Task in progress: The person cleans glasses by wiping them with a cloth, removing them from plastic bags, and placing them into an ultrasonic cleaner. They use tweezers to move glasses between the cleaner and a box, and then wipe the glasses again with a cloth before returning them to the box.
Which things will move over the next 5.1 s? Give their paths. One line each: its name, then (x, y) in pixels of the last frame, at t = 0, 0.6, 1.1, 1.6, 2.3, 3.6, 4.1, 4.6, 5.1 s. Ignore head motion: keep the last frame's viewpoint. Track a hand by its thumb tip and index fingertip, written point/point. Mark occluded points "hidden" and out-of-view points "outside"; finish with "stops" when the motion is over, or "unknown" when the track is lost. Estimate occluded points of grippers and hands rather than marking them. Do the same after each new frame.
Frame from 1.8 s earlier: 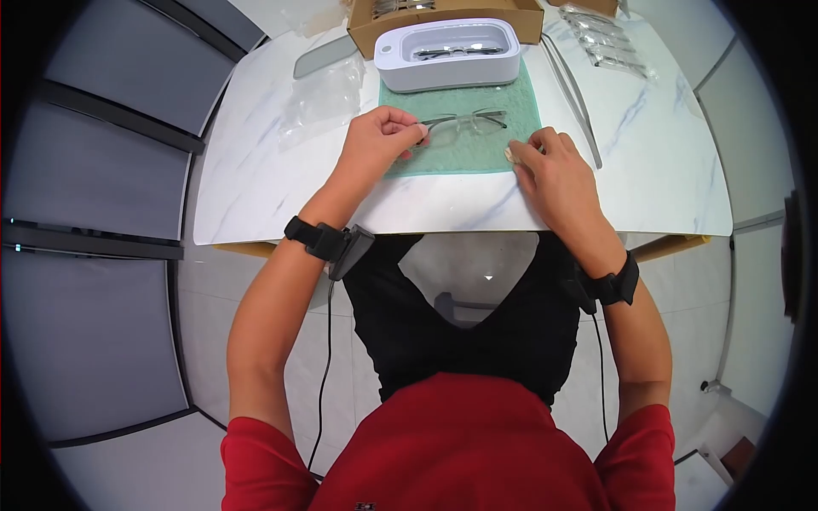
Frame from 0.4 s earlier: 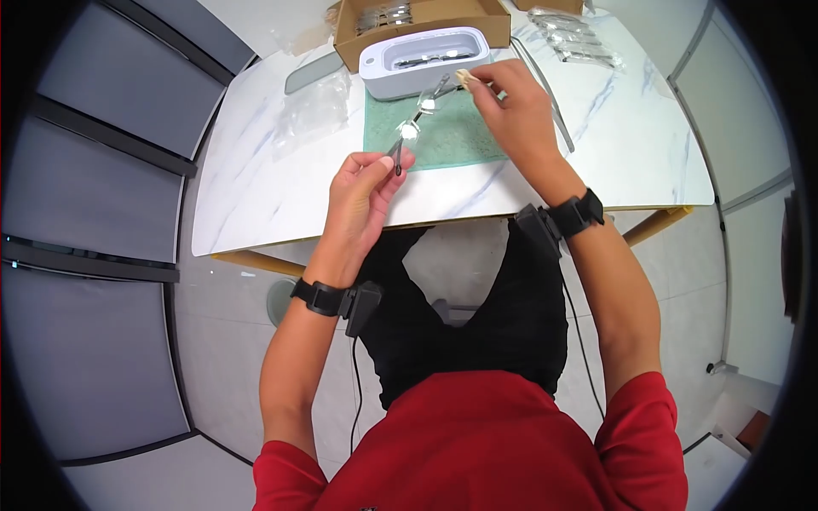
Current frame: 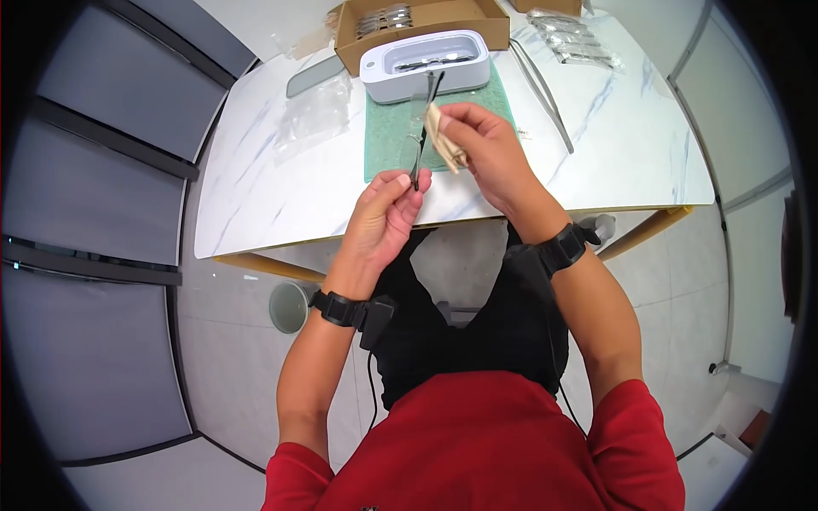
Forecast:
dark thin-framed glasses: (423, 130) (423, 140) (425, 163) (419, 160) (421, 160) (385, 152) (390, 149) (355, 148) (358, 159)
beige wiping cloth: (444, 138) (462, 107) (480, 117) stops
clear plastic sleeve: hidden hidden hidden (312, 112) (313, 106) (309, 140) (339, 145) (337, 156) (347, 163)
left hand: (400, 177)/(406, 168) (387, 180)/(395, 163) (372, 172)/(383, 163) (338, 113)/(327, 126) (339, 115)/(326, 128) (336, 157)/(331, 161) (355, 159)/(350, 163) (373, 164)/(365, 169) (387, 171)/(384, 168)
right hand: (443, 119)/(433, 117) (468, 110)/(472, 99) (449, 141)/(447, 144) (453, 141)/(453, 145) (453, 144)/(455, 146) (400, 164)/(408, 156) (384, 155)/(389, 150) (400, 155)/(402, 147) (401, 161)/(408, 155)

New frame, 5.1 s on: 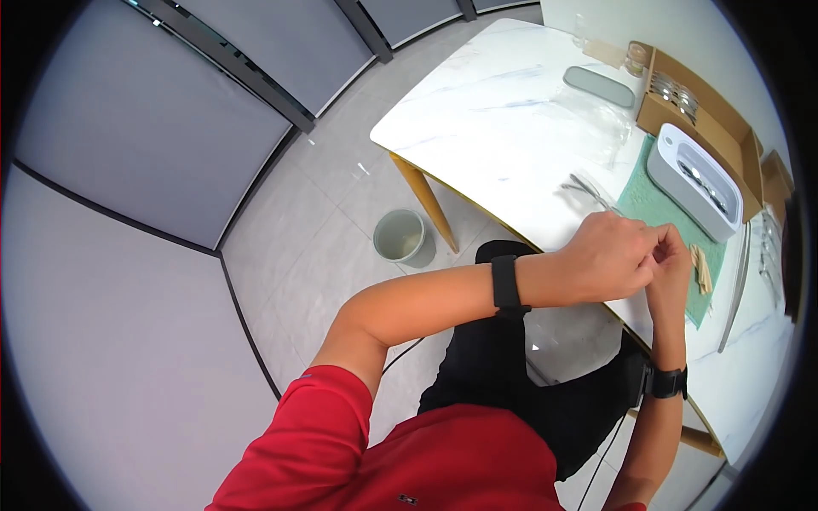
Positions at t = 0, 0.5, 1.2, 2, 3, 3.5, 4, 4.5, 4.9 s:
dark thin-framed glasses: (597, 197) (630, 240) (691, 273) (769, 293) (766, 300) stops
clear plastic sleeve: (593, 195) (631, 244) (694, 279) (768, 296) stops
long metal tweezers: (740, 289) (740, 289) (740, 289) (740, 289) (740, 289) (740, 282) (738, 281) (753, 284) (756, 249)
left hand: (645, 259)/(642, 251) (622, 244)/(633, 176) (670, 289)/(676, 262) (625, 263)/(647, 235) (620, 262)/(638, 233) (619, 264)/(635, 237) (619, 265)/(628, 239) (619, 264)/(625, 240) (618, 265)/(622, 243)
right hand: (640, 245)/(648, 247) (666, 255)/(682, 268) (739, 296)/(735, 288) unknown

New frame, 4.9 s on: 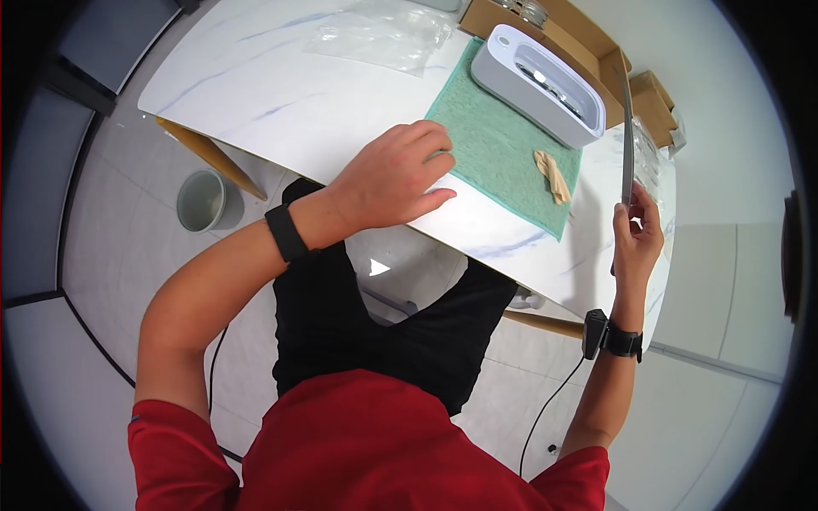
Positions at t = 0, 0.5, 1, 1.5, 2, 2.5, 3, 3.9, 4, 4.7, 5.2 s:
long metal tweezers: (628, 164) (608, 162) (598, 162) (589, 165) (590, 168) (596, 178) (621, 174) (592, 139) (589, 131) (592, 124) (612, 131)
right hand: (620, 207)/(633, 184) (605, 202)/(617, 178) (596, 205)/(605, 182) (589, 210)/(598, 186) (591, 213)/(600, 190) (602, 226)/(610, 204) (630, 227)/(642, 204) (629, 191)/(629, 172) (625, 179)/(624, 160) (630, 159)/(625, 147) (645, 173)/(644, 155)

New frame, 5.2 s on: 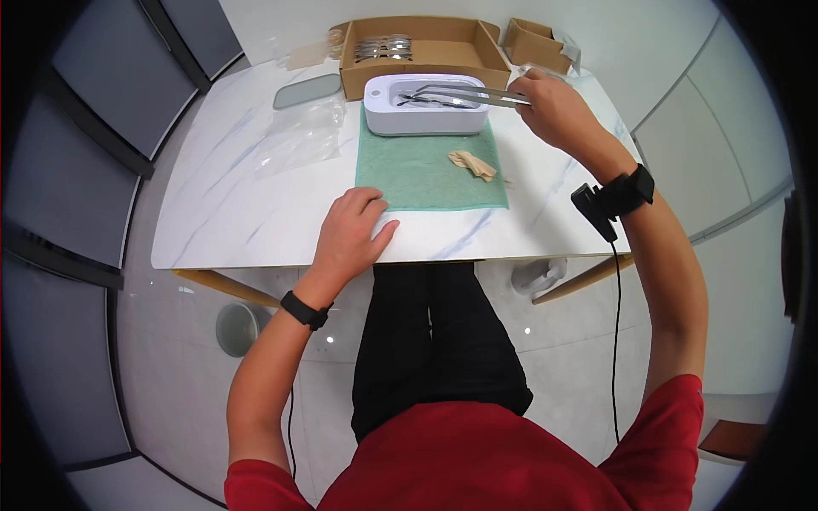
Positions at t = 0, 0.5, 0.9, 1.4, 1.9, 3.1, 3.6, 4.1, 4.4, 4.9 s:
long metal tweezers: (489, 96) (487, 98) (480, 95) (522, 91) (512, 83) (512, 77) (528, 81) (516, 107) (496, 161) (600, 80)
dark thin-framed glasses: (435, 100) (433, 101) (434, 99) (437, 99) (432, 96) (439, 81) (441, 76) (420, 105) (413, 168) (412, 172)
right hand: (528, 105)/(517, 94) (522, 100)/(514, 92) (510, 99)/(504, 91) (555, 95)/(544, 84) (546, 88)/(537, 77) (556, 88)/(547, 77) (568, 90)/(558, 81) (565, 125)/(552, 114) (535, 166)/(524, 152) (601, 112)/(601, 99)

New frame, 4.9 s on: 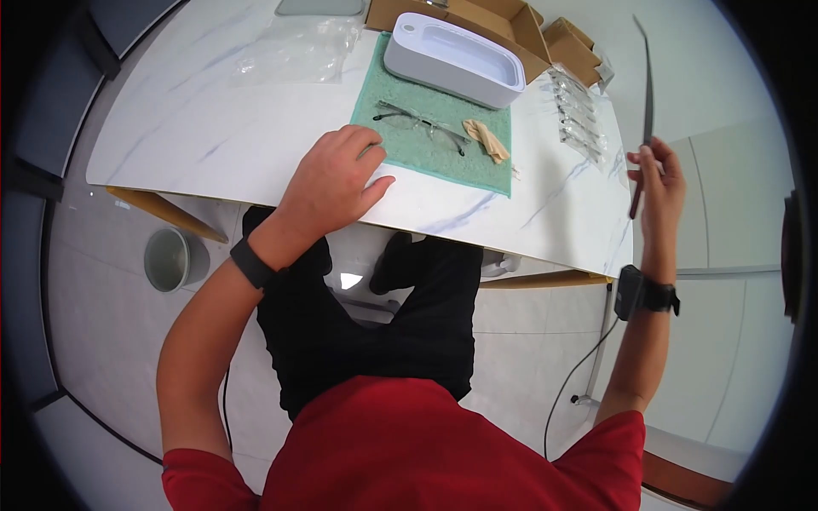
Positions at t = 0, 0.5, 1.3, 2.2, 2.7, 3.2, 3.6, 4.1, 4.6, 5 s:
long metal tweezers: (648, 120) (548, 142) (552, 153) stops
dark thin-framed glasses: (422, 125) (422, 125) (422, 125) (422, 125) (423, 120) (423, 120) (401, 119) (391, 125) (392, 133) (396, 139)
clear plastic sleeve: hidden hidden (322, 36) (301, 45) (296, 78) (289, 85) (297, 90) (307, 91) stops
left hand: (385, 179)/(379, 158) (384, 177)/(380, 157) (335, 65)/(312, 59) (318, 58)/(306, 66) (311, 96)/(307, 101) (305, 108)/(301, 111) (317, 113)/(312, 118) (323, 121)/(322, 126) (333, 118)/(329, 125) (336, 122)/(333, 128)
right hand: (641, 148)/(641, 136) (549, 159)/(560, 148) (531, 145)/(536, 135) (539, 160)/(543, 155) (451, 139)/(455, 131) (449, 138)/(450, 127) (440, 141)/(428, 129) (422, 142)/(416, 128) (417, 162)/(416, 141) (422, 172)/(421, 149)

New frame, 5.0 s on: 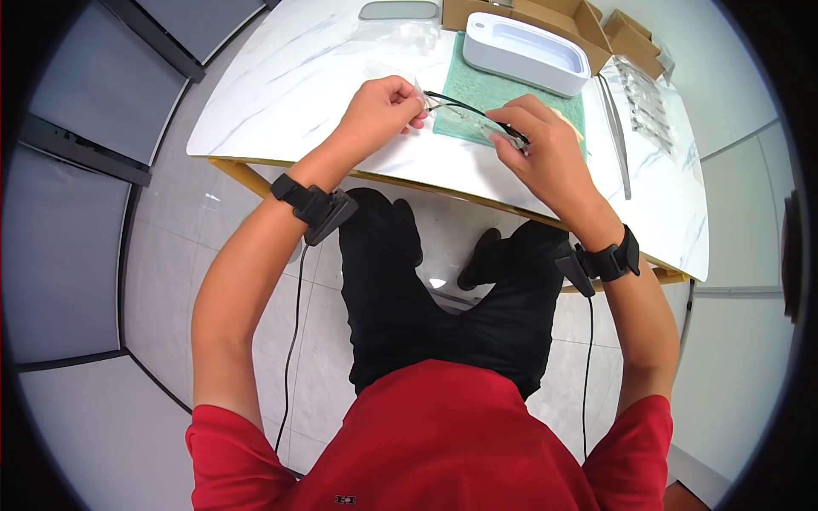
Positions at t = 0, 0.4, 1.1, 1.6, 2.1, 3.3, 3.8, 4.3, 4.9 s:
dark thin-framed glasses: (474, 114) (476, 110) (479, 113) (480, 115) (484, 116) (489, 115) (489, 116) stops
clear plastic sleeve: (397, 77) (396, 77) (403, 79) (408, 80) (415, 83) (420, 83) (414, 83) stops
left hand: (422, 101)/(420, 107) (421, 101)/(415, 107) (421, 105)/(417, 110) (427, 109)/(421, 112) (433, 114)/(427, 118) (438, 117)/(430, 118) (439, 120)/(430, 120) (444, 124)/(435, 124) (448, 126)/(439, 126)

